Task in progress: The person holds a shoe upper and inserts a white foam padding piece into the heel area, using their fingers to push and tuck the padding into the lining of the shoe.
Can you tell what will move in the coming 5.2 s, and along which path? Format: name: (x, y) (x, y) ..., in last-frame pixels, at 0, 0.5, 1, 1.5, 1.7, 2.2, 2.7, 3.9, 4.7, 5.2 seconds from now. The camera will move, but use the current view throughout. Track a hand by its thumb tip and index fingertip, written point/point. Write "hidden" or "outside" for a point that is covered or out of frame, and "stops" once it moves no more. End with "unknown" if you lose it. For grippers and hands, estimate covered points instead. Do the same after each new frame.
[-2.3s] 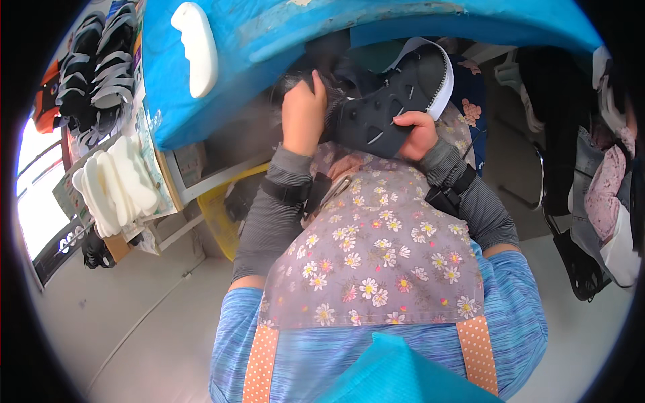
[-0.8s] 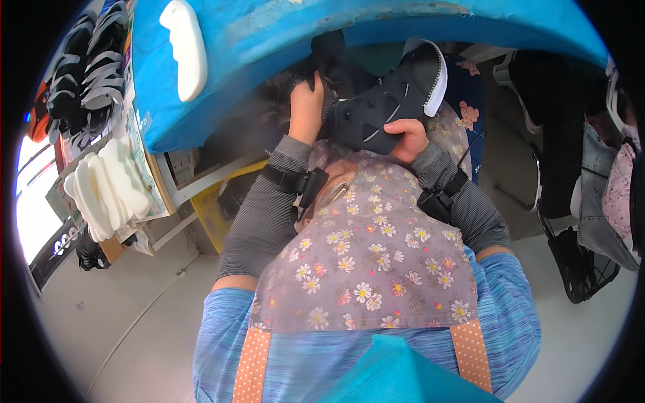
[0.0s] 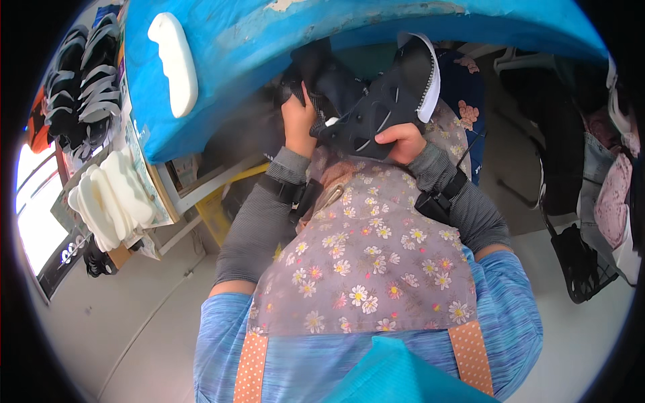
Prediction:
black shoe upper: (367, 103) (366, 103) (344, 103) (334, 114) (333, 109) (323, 118) (343, 113) (358, 115) stops
left hand: (308, 91)/(303, 85) (301, 84)/(301, 96) (271, 89)/(294, 86) (290, 131)/(301, 128) (290, 145)/(282, 154) (294, 134)/(288, 136) (308, 53)/(288, 74) (322, 92)/(321, 87) (323, 84)/(317, 89) (334, 91)/(335, 87)
right hand: (379, 134)/(361, 126) (381, 136)/(359, 124) (411, 91)/(374, 87) (383, 119)/(370, 98) (383, 120)/(369, 98) (378, 127)/(359, 112) (378, 117)/(361, 101) (366, 138)/(352, 114) stops

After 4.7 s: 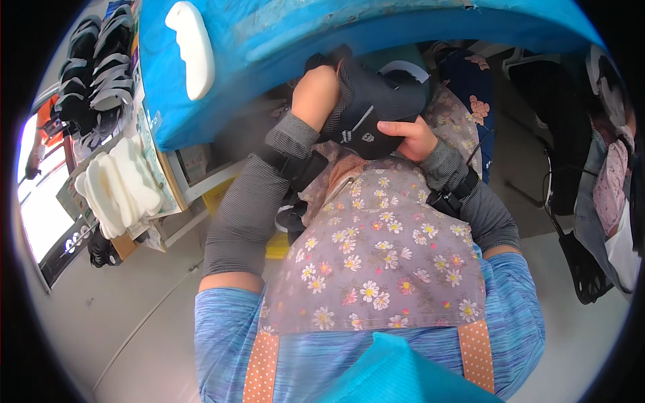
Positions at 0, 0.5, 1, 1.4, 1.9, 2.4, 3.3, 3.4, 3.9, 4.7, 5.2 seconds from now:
black shoe upper: (371, 105) (372, 106) (368, 106) (371, 107) (363, 92) (369, 97) (367, 100) (370, 100) (376, 98) (339, 109) (333, 103)
left hand: (338, 77)/(332, 82) (349, 84)/(350, 81) (344, 87)/(344, 82) (354, 85)/(356, 82) (327, 56)/(319, 73) (349, 84)/(349, 76) (345, 86)/(344, 81) (349, 87)/(350, 82) (342, 72)/(342, 75) (287, 97)/(305, 114) (293, 118)/(305, 106)
right hand: (383, 126)/(369, 107) (384, 124)/(366, 107) (382, 122)/(368, 107) (386, 124)/(367, 109) (379, 118)/(360, 97) (379, 125)/(363, 103) (387, 119)/(367, 103) (387, 120)/(368, 104) (384, 134)/(373, 111) stops

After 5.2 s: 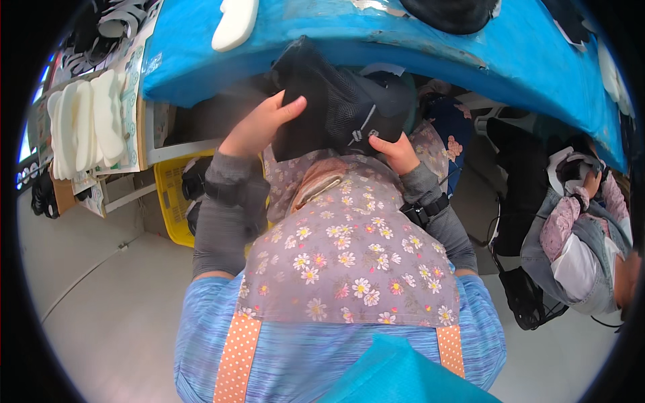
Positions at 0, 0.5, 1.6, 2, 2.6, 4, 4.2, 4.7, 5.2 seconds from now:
black shoe upper: (341, 105) (367, 97) (358, 117) (359, 117) (355, 121) (360, 119) (359, 118) (361, 123) (357, 118)
left hand: (308, 104)/(317, 99) (344, 72)/(327, 78) (342, 75)/(339, 64) (342, 74)/(344, 59) (334, 82)/(342, 68) (338, 72)/(340, 60) (342, 68)/(342, 61) (353, 70)/(346, 73) (345, 62)/(335, 74)
right hand: (371, 137)/(365, 121) (376, 141)/(369, 120) (371, 145)/(360, 125) (372, 149)/(359, 127) (373, 146)/(361, 125) (375, 147)/(362, 126) (376, 147)/(364, 126) (375, 151)/(360, 131) (375, 145)/(361, 124)

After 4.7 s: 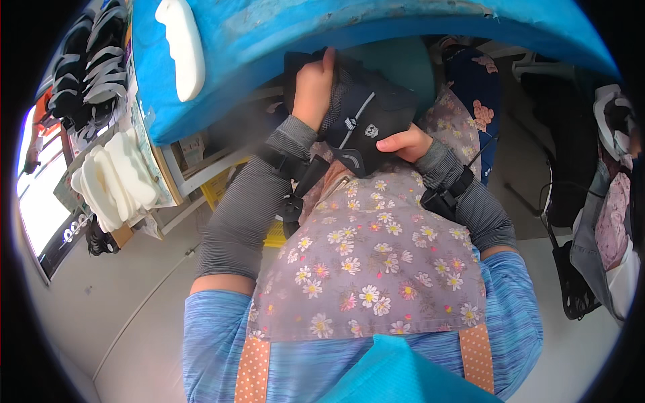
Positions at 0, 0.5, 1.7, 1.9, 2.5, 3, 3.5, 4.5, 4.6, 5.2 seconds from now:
black shoe upper: (361, 113) (354, 110) (358, 108) (360, 109) (351, 101) (346, 103) (327, 106) (330, 104) (331, 104) (346, 101)
left hand: (334, 56)/(333, 58) (321, 51)/(320, 64) (324, 50)/(324, 73) (327, 50)/(329, 71) (300, 64)/(303, 64) (276, 86)/(292, 99) (286, 123)/(287, 126) (291, 125)/(290, 119) (290, 126)/(288, 120) (305, 67)/(297, 64)
right hand: (380, 144)/(360, 124) (377, 139)/(358, 117) (382, 138)/(365, 120) (382, 140)/(365, 122) (360, 157)/(353, 125) (371, 147)/(360, 123) (375, 140)/(362, 116) (372, 135)/(362, 116) (373, 136)/(363, 118) (398, 122)/(370, 109)

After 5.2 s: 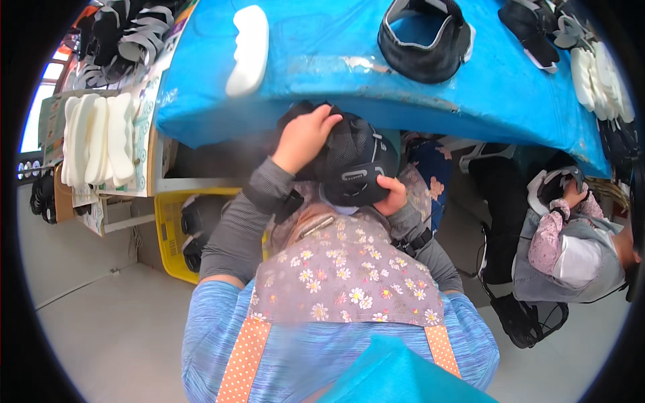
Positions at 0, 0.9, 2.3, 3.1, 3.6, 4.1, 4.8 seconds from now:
right hand: (380, 179)/(359, 168) (377, 185)/(365, 168) (379, 175)/(360, 165) (383, 170)/(361, 161) (383, 162)/(358, 157) (380, 165)/(359, 158) (386, 168)/(364, 159)

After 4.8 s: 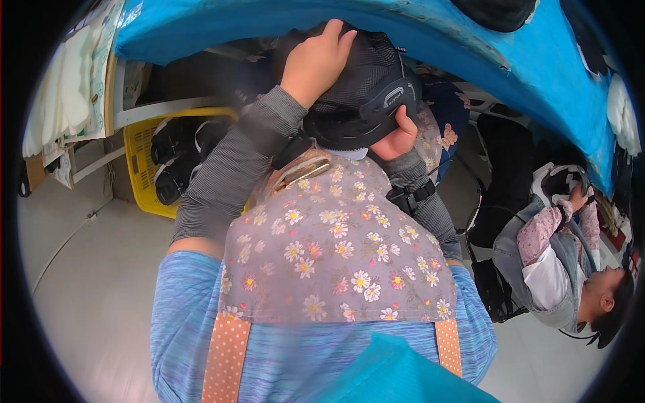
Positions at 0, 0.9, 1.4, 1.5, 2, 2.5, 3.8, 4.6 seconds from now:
left hand: (354, 38)/(339, 32) (341, 32)/(327, 24) (351, 35)/(340, 25) (350, 35)/(338, 27) (335, 38)/(331, 27) (332, 50)/(342, 32) (355, 41)/(343, 35) (350, 37)/(336, 36)
right hand: (405, 105)/(378, 87) (397, 100)/(369, 85) (398, 100)/(369, 84) (396, 99)/(369, 83) (397, 99)/(368, 84) (396, 99)/(367, 84) (397, 97)/(366, 83) (392, 96)/(360, 84)

